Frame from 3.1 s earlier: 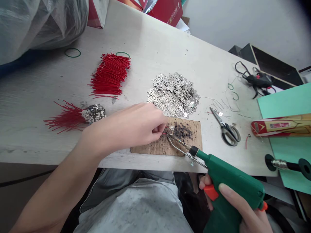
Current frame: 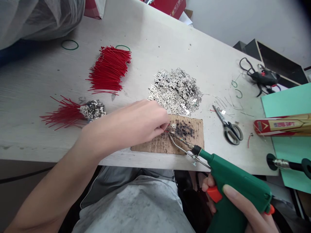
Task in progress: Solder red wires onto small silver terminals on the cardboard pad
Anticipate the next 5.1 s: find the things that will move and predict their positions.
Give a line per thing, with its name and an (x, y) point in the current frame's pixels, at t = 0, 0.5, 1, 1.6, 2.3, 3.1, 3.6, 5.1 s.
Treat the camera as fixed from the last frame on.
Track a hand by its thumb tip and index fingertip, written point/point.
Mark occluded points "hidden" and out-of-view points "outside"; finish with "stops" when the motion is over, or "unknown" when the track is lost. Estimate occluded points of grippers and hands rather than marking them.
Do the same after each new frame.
green soldering gun: (236, 184) (236, 184) (254, 184) (246, 179) (244, 177) (242, 175) (241, 176) (228, 185)
right hand: (220, 186)/(213, 175) (221, 186)/(213, 175) (243, 181)/(235, 170) (235, 172)/(227, 165) (235, 174)/(227, 166) (235, 171)/(227, 165) (236, 172)/(227, 166) (221, 203)/(218, 185)

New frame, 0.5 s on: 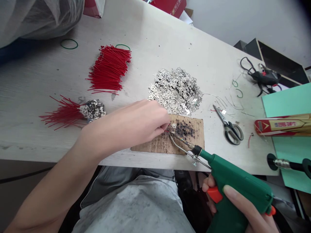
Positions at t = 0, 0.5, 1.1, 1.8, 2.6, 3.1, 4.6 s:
green soldering gun: (237, 184) (255, 184) (247, 179) (244, 177) (243, 175) (242, 177) (228, 185)
right hand: (222, 186)/(214, 175) (243, 182)/(235, 171) (235, 173)/(227, 165) (235, 174)/(228, 166) (236, 171)/(228, 165) (237, 172)/(227, 167) (221, 203)/(218, 185)

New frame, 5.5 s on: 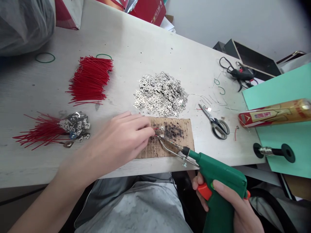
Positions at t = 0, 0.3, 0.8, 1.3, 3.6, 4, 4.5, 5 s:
green soldering gun: (221, 178) (222, 179) (223, 180) (224, 182) hidden (224, 184) stops
right hand: (215, 184)/(207, 176) (218, 186)/(209, 179) (216, 191)/(207, 177) (218, 188)/(211, 179) unknown

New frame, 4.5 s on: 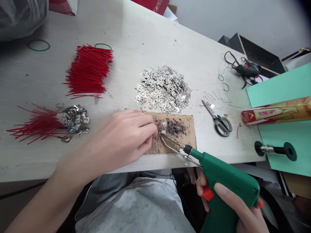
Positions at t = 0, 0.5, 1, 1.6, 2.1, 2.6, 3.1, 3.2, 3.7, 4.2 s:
green soldering gun: (226, 181) (226, 181) (226, 181) (225, 180) (223, 178) (223, 178) (237, 181) (239, 178) (235, 176) (230, 174)
right hand: (214, 184)/(210, 172) (216, 185)/(210, 173) (213, 185)/(209, 174) (214, 183)/(206, 175) (214, 181)/(204, 173) (213, 180)/(205, 174) (226, 180)/(212, 175) (231, 178)/(217, 169) (226, 177)/(219, 166) (223, 175)/(214, 164)

